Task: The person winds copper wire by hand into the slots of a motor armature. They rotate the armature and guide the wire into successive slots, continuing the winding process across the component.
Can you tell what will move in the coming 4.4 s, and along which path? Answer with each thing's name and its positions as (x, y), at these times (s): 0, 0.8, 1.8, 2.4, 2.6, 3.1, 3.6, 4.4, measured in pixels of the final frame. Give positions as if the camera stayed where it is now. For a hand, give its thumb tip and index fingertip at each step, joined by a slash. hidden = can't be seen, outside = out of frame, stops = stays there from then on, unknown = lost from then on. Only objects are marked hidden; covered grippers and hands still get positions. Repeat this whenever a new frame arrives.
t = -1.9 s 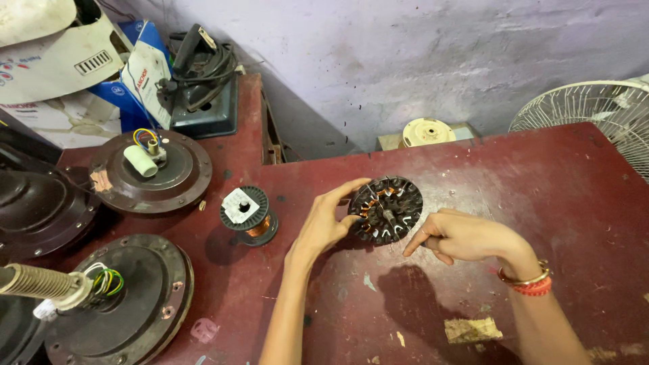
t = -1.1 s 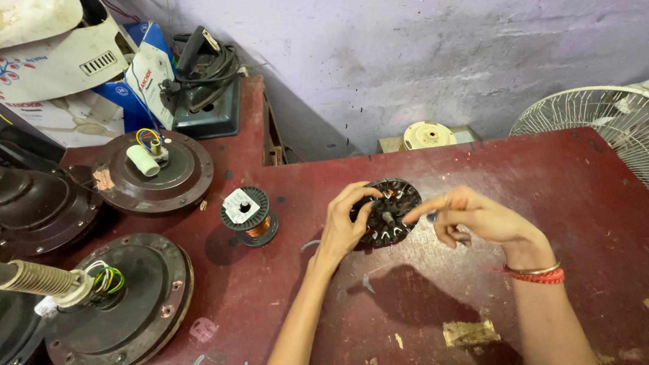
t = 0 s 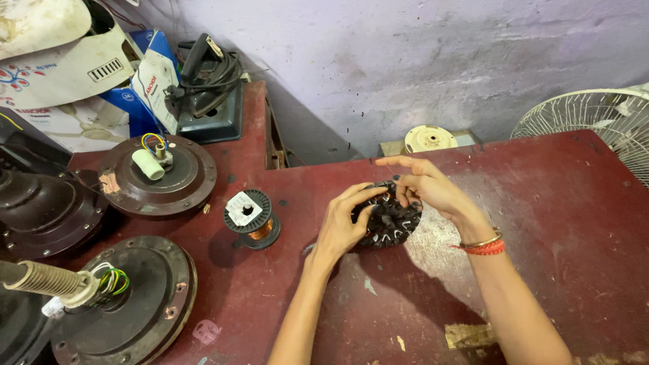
left hand: (372, 207)/(383, 187) (370, 210)/(386, 192) (368, 209)/(379, 188) (369, 204)/(367, 175) (370, 207)/(363, 171) (372, 207)/(371, 189) stops
right hand: (407, 184)/(380, 165) (394, 175)/(375, 179) (389, 169)/(366, 174) (396, 173)/(375, 171) (392, 180)/(373, 178) (384, 194)/(374, 189) (389, 202)/(379, 195) (417, 217)/(401, 217)

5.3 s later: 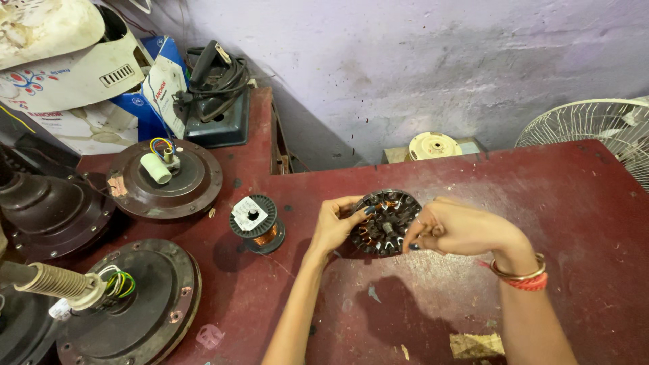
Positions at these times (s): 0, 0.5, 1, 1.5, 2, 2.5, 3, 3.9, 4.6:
left hand: (367, 212)/(369, 200) (367, 212)/(369, 207) (364, 216)/(378, 208) (366, 216)/(384, 199) (368, 215)/(385, 184) (367, 217)/(374, 188) (374, 213)/(374, 199) (371, 216)/(367, 192) (367, 218)/(379, 205)
right hand: (424, 247)/(405, 248) (423, 242)/(408, 246) (439, 207)/(422, 214) (437, 179)/(413, 173) (409, 183)/(388, 166) (405, 198)/(378, 181) (403, 202)/(389, 202) (434, 236)/(416, 237) (439, 202)/(422, 211)

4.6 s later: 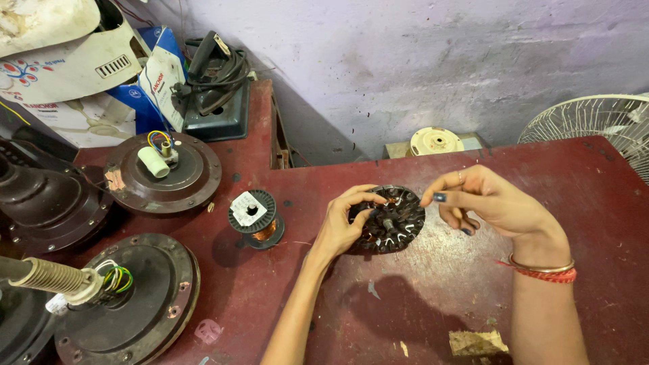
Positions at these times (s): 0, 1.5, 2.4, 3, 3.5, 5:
left hand: (369, 214)/(381, 201) (374, 213)/(381, 192) (371, 218)/(392, 196) (361, 222)/(392, 193) (367, 216)/(378, 180) (378, 209)/(368, 190)
right hand: (442, 199)/(425, 207) (446, 162)/(429, 140) (411, 180)/(396, 139) (419, 179)/(397, 144) (412, 186)/(390, 150) (439, 231)/(412, 233)

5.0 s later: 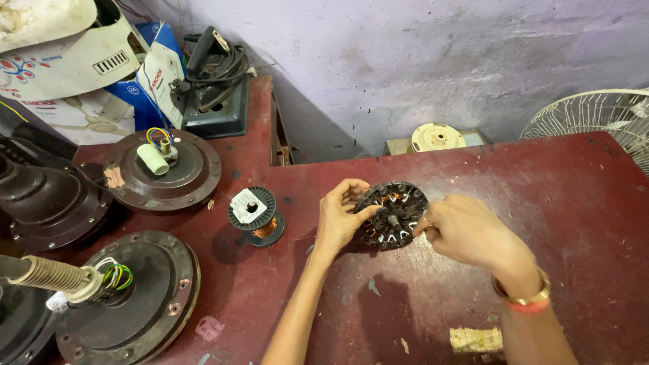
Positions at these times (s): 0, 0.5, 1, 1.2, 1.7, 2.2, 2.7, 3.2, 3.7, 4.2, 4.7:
left hand: (378, 207)/(368, 188) (376, 211)/(382, 196) (376, 211)/(386, 197) (375, 212)/(388, 197) (376, 211)/(386, 195) (376, 209)/(381, 188) (375, 209)/(380, 195) (374, 212)/(385, 199) (372, 213)/(387, 194) (367, 216)/(391, 190) (370, 215)/(385, 182)
right hand: (439, 229)/(412, 230) (449, 232)/(431, 234) (432, 221)/(414, 229) (437, 190)/(421, 196) (429, 193)/(415, 203) (434, 242)/(434, 256) (442, 237)/(440, 248) (440, 153)/(424, 145) (409, 164)/(396, 160) (409, 168)/(397, 172) (400, 171)/(387, 174)

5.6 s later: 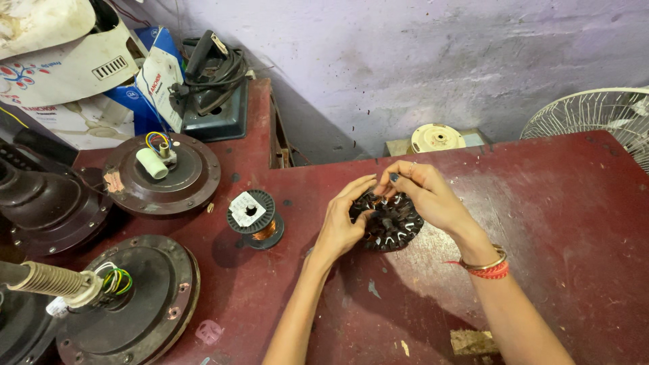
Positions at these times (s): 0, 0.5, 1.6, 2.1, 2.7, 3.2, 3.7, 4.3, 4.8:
left hand: (365, 214)/(373, 180) (377, 207)/(373, 184) (374, 204)/(371, 182) (371, 207)/(363, 188) (373, 208)/(362, 190) (374, 207)/(365, 185) (375, 204)/(367, 182) (375, 206)/(368, 183) (378, 207)/(371, 185)
right hand: (395, 180)/(384, 186) (398, 182)/(387, 190) (393, 186)/(386, 196) (386, 195)/(381, 206) (403, 208)/(394, 211) (398, 227)/(391, 220) (406, 229)/(399, 229) (421, 212)/(412, 211) (422, 211)/(412, 212)

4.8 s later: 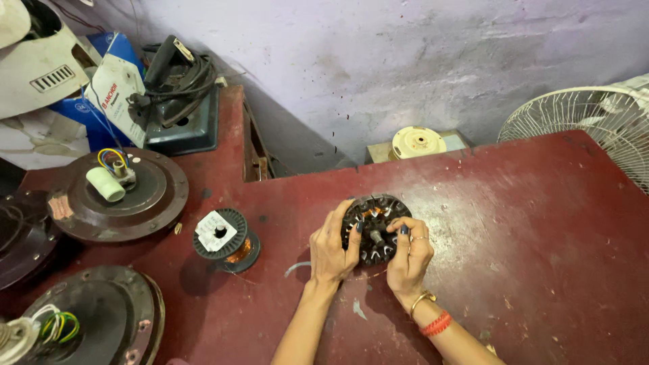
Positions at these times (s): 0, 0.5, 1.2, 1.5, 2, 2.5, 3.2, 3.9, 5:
left hand: (358, 224)/(349, 200) (358, 224)/(349, 199) (354, 224)/(345, 201) (354, 225)/(345, 201) (353, 225)/(346, 201) (353, 227)/(346, 203) (353, 233)/(361, 214) (353, 233)/(365, 213) (352, 235)/(370, 212)
right hand: (405, 226)/(394, 227) (404, 231)/(393, 228) (399, 232)/(390, 231) (398, 231)/(389, 228) (398, 232)/(390, 230) (405, 230)/(394, 228) (410, 168)/(400, 182) (381, 182)/(364, 174) (371, 177)/(369, 176)

